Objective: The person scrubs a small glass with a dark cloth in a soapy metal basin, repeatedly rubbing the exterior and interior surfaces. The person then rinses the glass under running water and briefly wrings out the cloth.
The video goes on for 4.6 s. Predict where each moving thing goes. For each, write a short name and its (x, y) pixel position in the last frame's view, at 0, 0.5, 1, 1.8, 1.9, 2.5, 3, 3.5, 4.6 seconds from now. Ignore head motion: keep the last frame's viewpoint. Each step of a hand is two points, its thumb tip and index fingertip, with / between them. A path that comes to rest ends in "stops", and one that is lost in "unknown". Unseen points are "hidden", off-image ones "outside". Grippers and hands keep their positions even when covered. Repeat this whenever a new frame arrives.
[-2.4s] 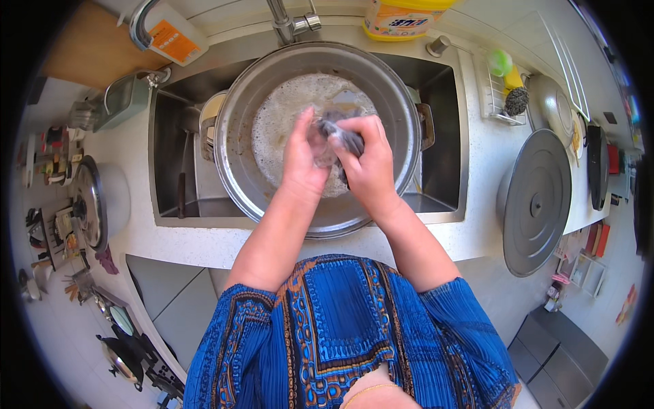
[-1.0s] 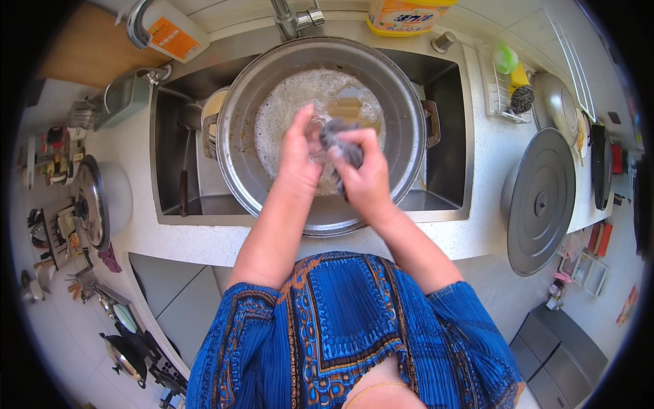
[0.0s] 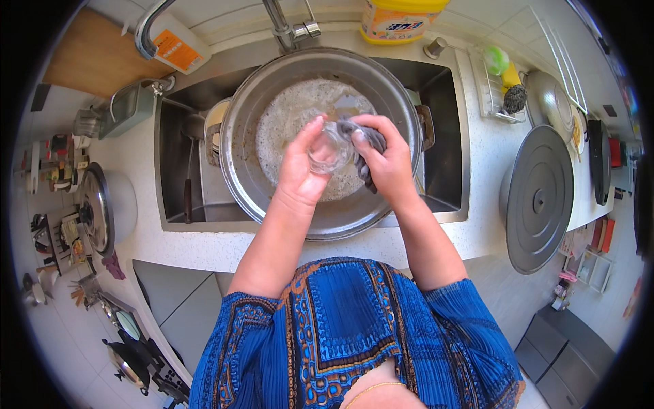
small clear glass: (329, 148) (322, 155) (325, 153) (324, 139) (323, 141) hidden hidden (309, 120) hidden
dark gray cloth: (367, 146) (359, 156) (356, 147) (351, 159) (352, 159) (390, 157) (399, 156) (405, 158) (404, 163)
left hand: (316, 121)/(322, 118) (315, 129)/(319, 129) (319, 125)/(318, 127) (299, 114)/(327, 110) (304, 116)/(329, 112) (333, 155)/(341, 138) (323, 140)/(329, 120) (288, 98)/(324, 101) (332, 147)/(344, 131)
right hand: (352, 138)/(355, 123) (353, 161)/(349, 148) (353, 153)/(348, 137) (340, 157)/(341, 140) (342, 156)/(343, 138) (384, 148)/(385, 134) (395, 145)/(395, 132) (400, 147)/(399, 135) (406, 149)/(403, 136)

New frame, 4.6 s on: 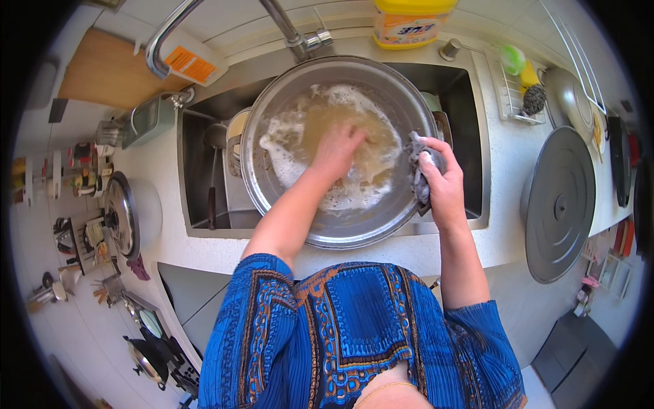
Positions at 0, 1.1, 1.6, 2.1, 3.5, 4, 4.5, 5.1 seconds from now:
small clear glass: hidden (337, 146) (329, 121) (329, 127) hidden hidden hidden hidden
dark gray cloth: (420, 171) (434, 182) (446, 194) (497, 216) (513, 233) (514, 210) (439, 184) (332, 194)
left hand: (351, 154)/(363, 138) (335, 137)/(346, 120) (346, 149)/(346, 90) (343, 144)/(338, 110) (401, 155)/(402, 155) (487, 162)/(477, 145) (283, 157)/(284, 145) (313, 164)/(323, 156)
right hand: (421, 157)/(419, 143) (433, 167)/(431, 154) (448, 180)/(446, 165) (510, 202)/(510, 185) (521, 227)/(524, 212) (531, 201)/(531, 185) (458, 164)/(446, 147) (339, 174)/(329, 159)

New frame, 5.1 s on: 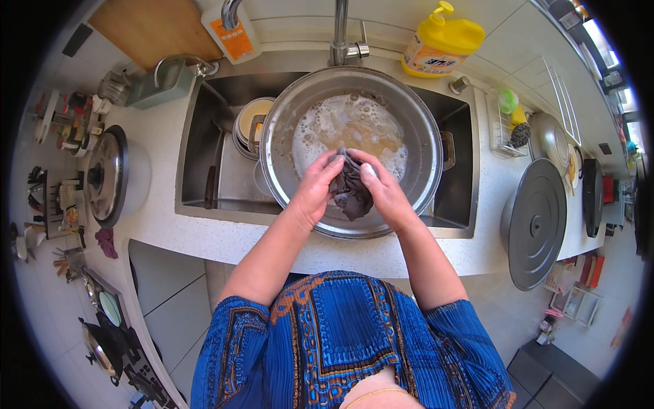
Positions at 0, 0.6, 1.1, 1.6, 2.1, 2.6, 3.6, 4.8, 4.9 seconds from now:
dark gray cloth: (349, 186) (362, 164) (384, 121) (412, 117) (395, 129) (359, 128) (340, 133) (354, 135) (346, 135)
left hand: (337, 155)/(344, 151) (337, 137)/(342, 131) (329, 105)/(340, 99) (339, 123)/(338, 112) (335, 79)/(369, 89) (326, 98)/(342, 105) (326, 113)/(340, 138) (312, 107)/(335, 112) (310, 103)/(334, 108)
right hand: (363, 166)/(353, 154) (388, 153)/(381, 146) (445, 100)/(433, 79) (435, 75)/(421, 52) (431, 114)/(417, 92) (386, 127)/(380, 134) (317, 175)/(333, 175) (357, 151)/(363, 141) (366, 152)/(368, 145)

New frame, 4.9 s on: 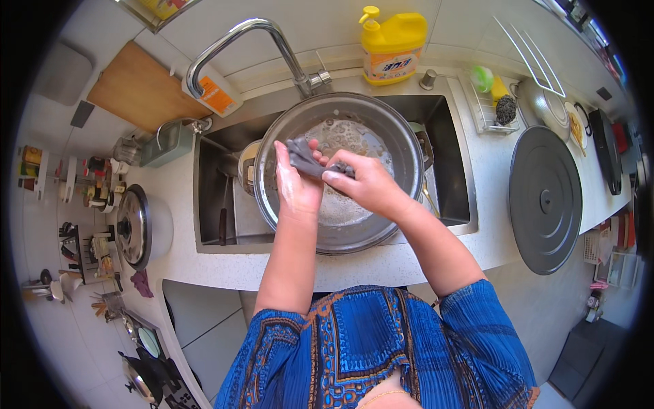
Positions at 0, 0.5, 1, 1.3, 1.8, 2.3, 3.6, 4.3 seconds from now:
dark gray cloth: (315, 163) (312, 178) (349, 183) (327, 172) (318, 195) (344, 179) (355, 171) (323, 191)
left hand: (280, 141)/(303, 141) (294, 157)/(313, 162) (329, 155)/(346, 156) (295, 152)/(313, 148) (297, 155)/(315, 168) (324, 162)/(340, 163) (327, 157)/(339, 152) (320, 162)/(334, 170)
right hand: (329, 174)/(334, 166) (297, 185)/(304, 179) (349, 138)/(352, 147) (334, 188)/(341, 176) (306, 211)/(317, 201) (339, 154)/(341, 158) (361, 149)/(353, 150) (320, 173)/(329, 170)

